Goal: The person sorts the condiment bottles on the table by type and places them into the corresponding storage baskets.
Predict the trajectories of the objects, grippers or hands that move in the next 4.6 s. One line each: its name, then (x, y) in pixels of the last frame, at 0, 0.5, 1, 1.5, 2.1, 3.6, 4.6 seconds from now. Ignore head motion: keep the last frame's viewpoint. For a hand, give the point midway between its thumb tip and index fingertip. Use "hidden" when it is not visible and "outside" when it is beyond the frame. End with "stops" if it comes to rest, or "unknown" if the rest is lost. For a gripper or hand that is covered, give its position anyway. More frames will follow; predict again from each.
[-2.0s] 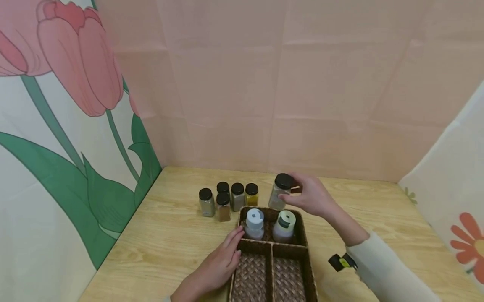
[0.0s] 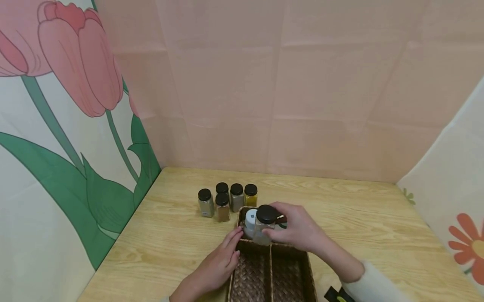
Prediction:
black-lidded jar of gray spice: (264, 224) (259, 232) (256, 237) (254, 241) (253, 247) (250, 251) (251, 253)
right hand: (274, 223) (269, 231) (267, 236) (264, 240) (262, 243) (261, 250) (263, 253)

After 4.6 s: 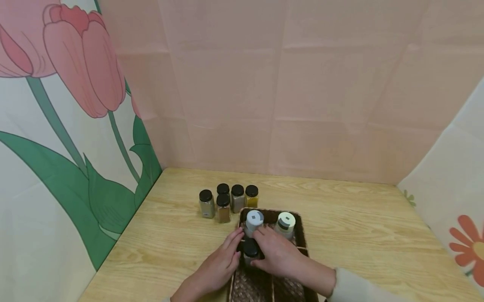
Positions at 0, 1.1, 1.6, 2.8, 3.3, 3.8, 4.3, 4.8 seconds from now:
right hand: (264, 253) (259, 240) (264, 227) (274, 194) (272, 191) (269, 192) (268, 193) (264, 196)

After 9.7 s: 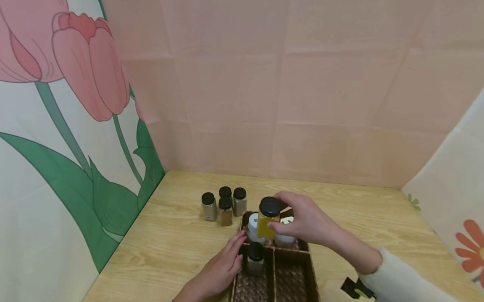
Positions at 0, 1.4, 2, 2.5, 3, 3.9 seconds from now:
black-lidded jar of yellow spice: (268, 218) (284, 237) (289, 245) (292, 250) (292, 253) (290, 257)
right hand: (280, 218) (295, 235) (300, 242) (303, 248) (303, 252) (300, 254)

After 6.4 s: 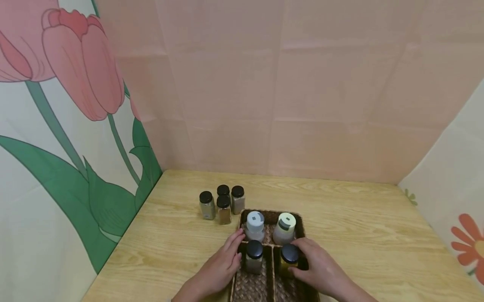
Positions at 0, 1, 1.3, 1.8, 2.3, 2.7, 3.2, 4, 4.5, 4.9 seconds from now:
left hand: (256, 244) (257, 243) (257, 243) (256, 242) (253, 239) (238, 226) (220, 212) (214, 202) stops
right hand: (299, 259) (309, 254) (313, 250) stops

